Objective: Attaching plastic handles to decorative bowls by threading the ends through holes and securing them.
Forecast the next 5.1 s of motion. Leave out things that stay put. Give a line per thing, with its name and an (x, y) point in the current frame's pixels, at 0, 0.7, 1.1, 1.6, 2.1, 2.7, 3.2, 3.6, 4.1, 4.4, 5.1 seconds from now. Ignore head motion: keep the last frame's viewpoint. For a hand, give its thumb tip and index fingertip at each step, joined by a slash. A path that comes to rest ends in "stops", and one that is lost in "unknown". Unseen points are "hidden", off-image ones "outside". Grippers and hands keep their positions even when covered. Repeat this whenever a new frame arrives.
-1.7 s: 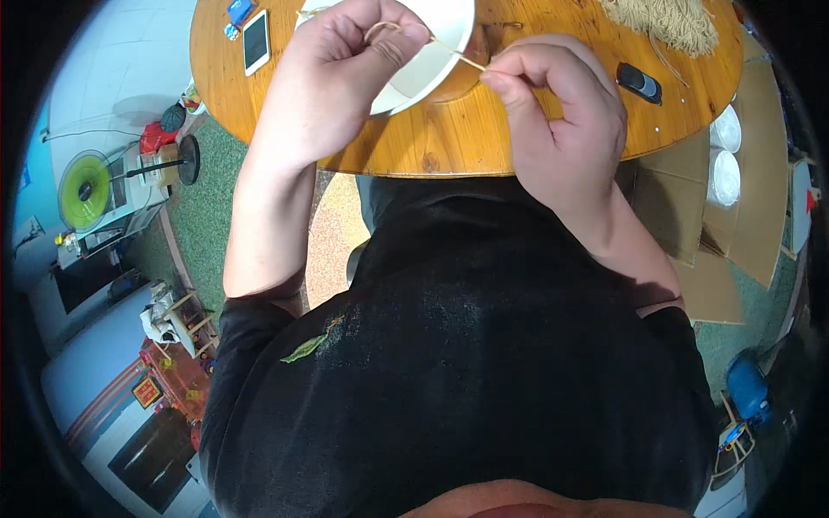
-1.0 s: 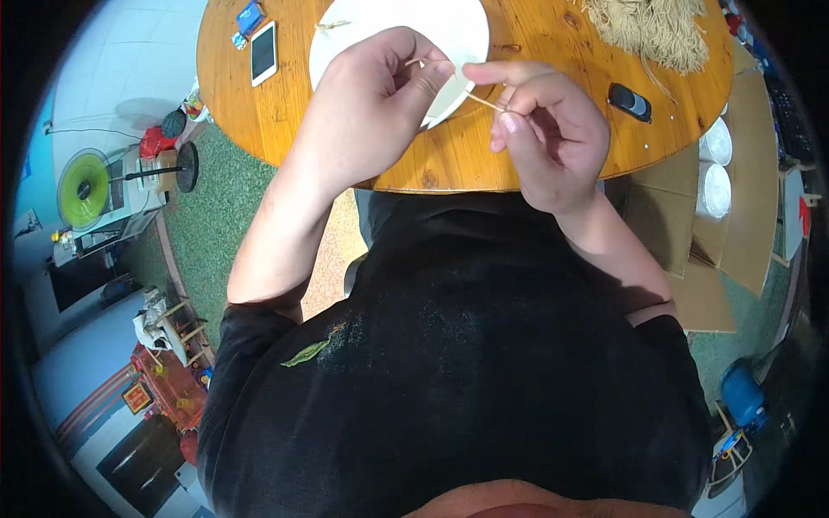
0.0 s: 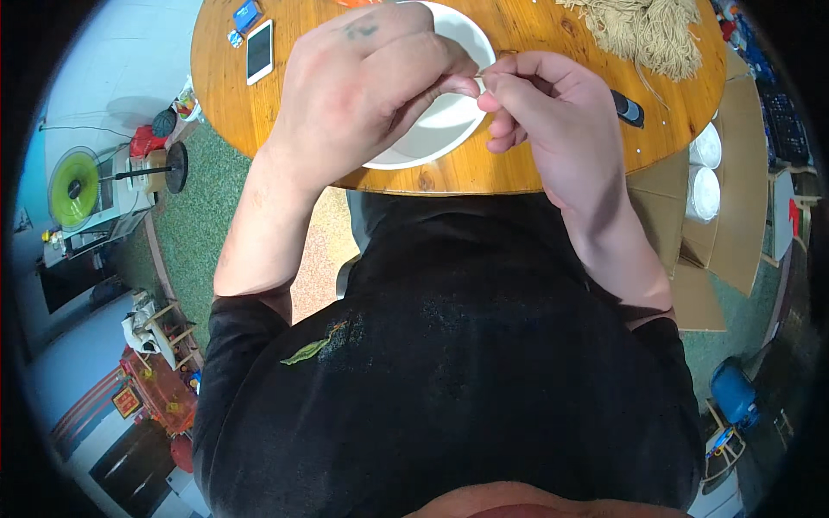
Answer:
orange paper bowl with white inside: (421, 97) (390, 106) (391, 110) (397, 122) (398, 125) (393, 122) (389, 124) (390, 120) (381, 104) (351, 118) (497, 29)
beige string handle: (477, 78) (492, 106) (505, 110) (495, 112) (506, 123) (500, 124) (494, 125) (492, 123) (488, 128) (432, 142) (384, 7)
left hand: (466, 70)/(465, 60) (472, 128)/(472, 95) (478, 125)/(479, 94) (487, 134)/(480, 100) (501, 137)/(488, 116) (485, 135)/(485, 113) (478, 125)/(471, 103) (445, 135)/(464, 94) (439, 151)/(472, 123) (457, 219)/(454, 91) (413, 95)/(380, 44)
right hand: (496, 79)/(481, 79) (515, 93)/(488, 100) (521, 115)/(501, 111) (525, 120)/(503, 107) (515, 130)/(504, 116) (504, 127)/(505, 119) (498, 130)/(501, 122) (529, 119)/(531, 104) (524, 108)/(515, 103) (471, 183)/(478, 164) (569, 139)/(607, 33)

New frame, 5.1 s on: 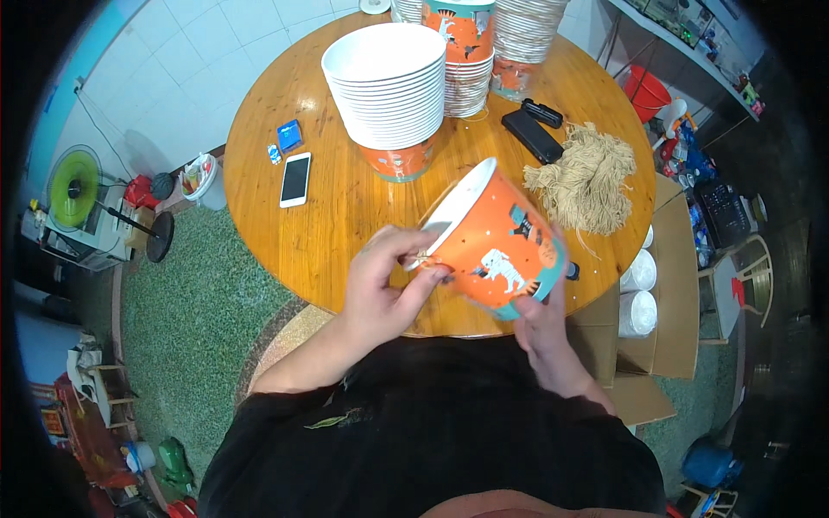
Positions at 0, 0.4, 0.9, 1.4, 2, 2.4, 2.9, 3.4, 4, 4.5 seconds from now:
orange paper bowl with white inside: (495, 242) (537, 78) outside (445, 23) (442, 19) hidden hidden hidden hidden hidden
beige string handle: (433, 210) (485, 117) hidden hidden hidden hidden hidden hidden hidden hidden
orange paper bowl with white inside: (385, 57) (385, 57) (385, 57) (385, 57) (373, 53) (383, 57) (416, 210) (393, 237) (388, 222) (396, 227)
beige string handle: hidden hidden hidden hidden hidden hidden hidden hidden (560, 218) (507, 246)
left hand: (444, 274)/(433, 240) (431, 286)/(414, 231) (416, 280)/(406, 255) (415, 279)/(405, 258) (411, 277)/(403, 259) (415, 277)/(404, 259) (365, 265)/(353, 248) (388, 298)/(390, 286) (370, 280)/(377, 267) (420, 302)/(424, 270)
right hand: (524, 302)/(554, 222) (570, 83)/(593, 45) outside (457, 6)/outside (386, 65)/(392, 63) (408, 7)/(411, 5) (468, 263)/(464, 261) (489, 244)/(490, 223) (561, 213)/(569, 215) (504, 256)/(501, 254)

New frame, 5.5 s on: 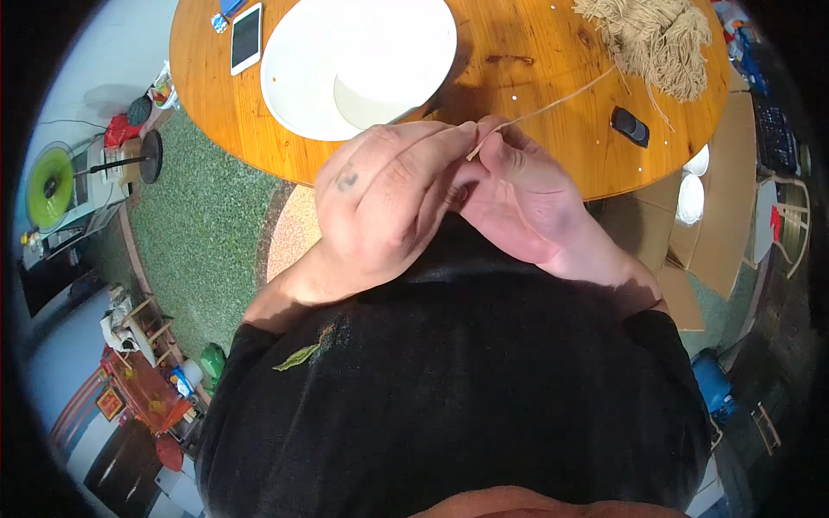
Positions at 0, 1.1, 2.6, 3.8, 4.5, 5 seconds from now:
orange paper bowl with white inside: (359, 65) (367, 47) (367, 81) (373, 87) (382, 89) (383, 100)
beige string handle: (544, 107) (540, 79) (570, 96) (517, 167) (520, 110) (486, 114)
left hand: (466, 169)/(460, 131) (479, 80)/(456, 37) (435, 113)/(436, 97) (462, 136)/(463, 128) (455, 136)/(467, 121) (458, 119)/(467, 86)
right hand: (503, 136)/(476, 135) (541, 91)/(543, 83) (465, 111)/(468, 104) (473, 170)/(476, 162) (514, 113)/(515, 104) (518, 113)/(519, 103)

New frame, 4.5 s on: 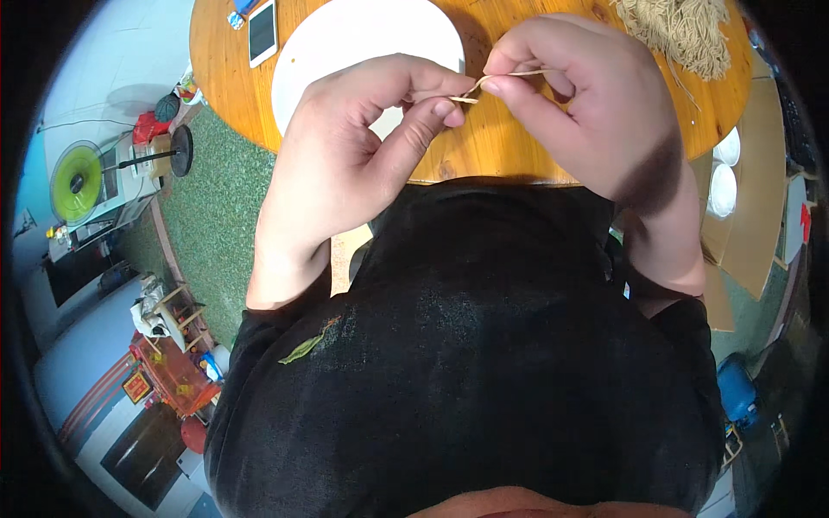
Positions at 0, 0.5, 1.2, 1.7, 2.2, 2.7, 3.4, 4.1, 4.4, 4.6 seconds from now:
orange paper bowl with white inside: (368, 67) (365, 78) (368, 84) (364, 88) (370, 91) (364, 87) (366, 78) (362, 90) (364, 87) (367, 86)
beige string handle: (512, 75) (469, 79) (469, 70) (446, 62) (450, 64) (453, 81) (453, 87) (452, 98) (439, 81) (477, 98)
left hand: (445, 108)/(458, 92) (446, 90)/(455, 57) (431, 76)/(437, 70) (426, 72)/(433, 69) (440, 56)/(445, 48) (438, 90)/(440, 67) (436, 92)/(437, 78) (430, 151)/(428, 148) (426, 125)/(429, 113) (425, 117)/(429, 102)
right hand: (504, 79)/(505, 69) (492, 69)/(492, 60) (483, 98)/(487, 85) (449, 85)/(454, 70) (463, 81)/(468, 74) (489, 76)/(456, 75) (473, 90)/(465, 70) (474, 70)/(495, 72) (472, 76)/(494, 57) (497, 93)/(505, 67)

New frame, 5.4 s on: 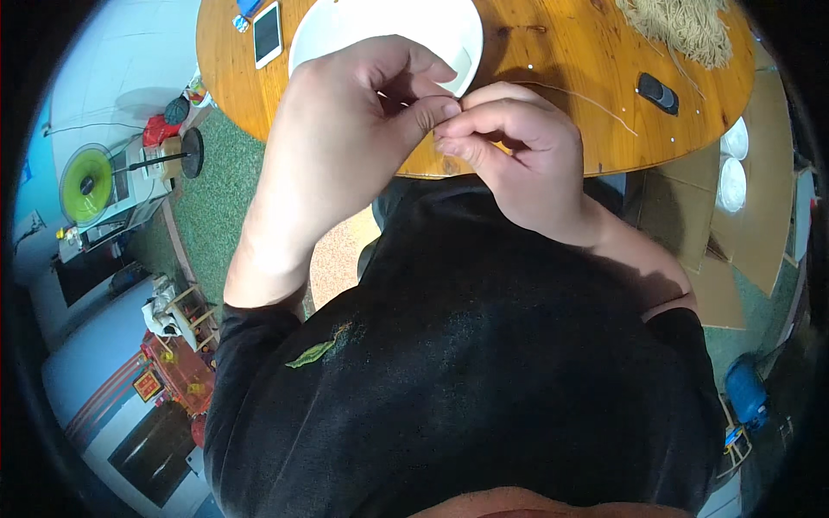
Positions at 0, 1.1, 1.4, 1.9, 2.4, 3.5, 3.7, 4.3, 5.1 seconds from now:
orange paper bowl with white inside: (386, 39) (423, 64) (454, 70) (441, 56) (449, 69) (471, 63) (466, 58) (473, 56) (477, 63)
beige string handle: (544, 87) (484, 90) (498, 69) (513, 39) (567, 60) (588, 53) (594, 53) (620, 53) (640, 126)
left hand: (442, 107)/(441, 76) (414, 49)/(435, 35) (408, 34)/(429, 17) outside (618, 5)/outside (562, 64)/(579, 27) (571, 72)/(569, 8) (589, 67)/(589, 21) (599, 85)/(593, 79)
right hand: (447, 140)/(450, 133) (522, 106)/(516, 89) (533, 133)/(528, 114) (557, 45)/(536, 38) (574, 68)/(558, 75) (610, 54)/(577, 43) (609, 61)/(578, 49) (592, 83)/(588, 70) (581, 87)/(589, 85)

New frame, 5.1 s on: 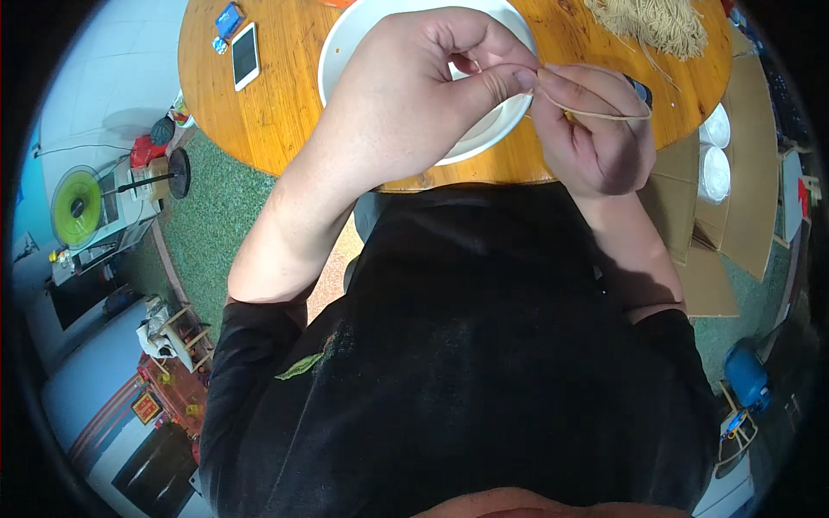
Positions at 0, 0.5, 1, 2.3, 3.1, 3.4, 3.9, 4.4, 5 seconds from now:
orange paper bowl with white inside: (427, 71) (423, 73) (427, 69) (351, 83) (346, 73) (364, 82) (402, 55) (437, 41) (439, 33)
beige string handle: (596, 114) (577, 100) hidden (390, 96) (431, 63) (465, 47) (477, 86) (514, 93) (564, 63)
left hand: (542, 76)/(535, 72) (483, 83)/(476, 78) (499, 151)/(518, 117) (235, 99)/(203, 110) (408, 160)/(388, 112) (491, 225)/(475, 204) (502, 178)/(493, 169) (459, 191)/(462, 184) (507, 125)/(491, 74)
right hand: (533, 82)/(537, 79) (563, 102)/(568, 96) (527, 151)/(528, 138) (517, 204)/(503, 168) (476, 142)/(465, 116) (504, 92)/(513, 73) (494, 125)/(492, 127) (481, 201)/(476, 179) (546, 118)/(559, 114)

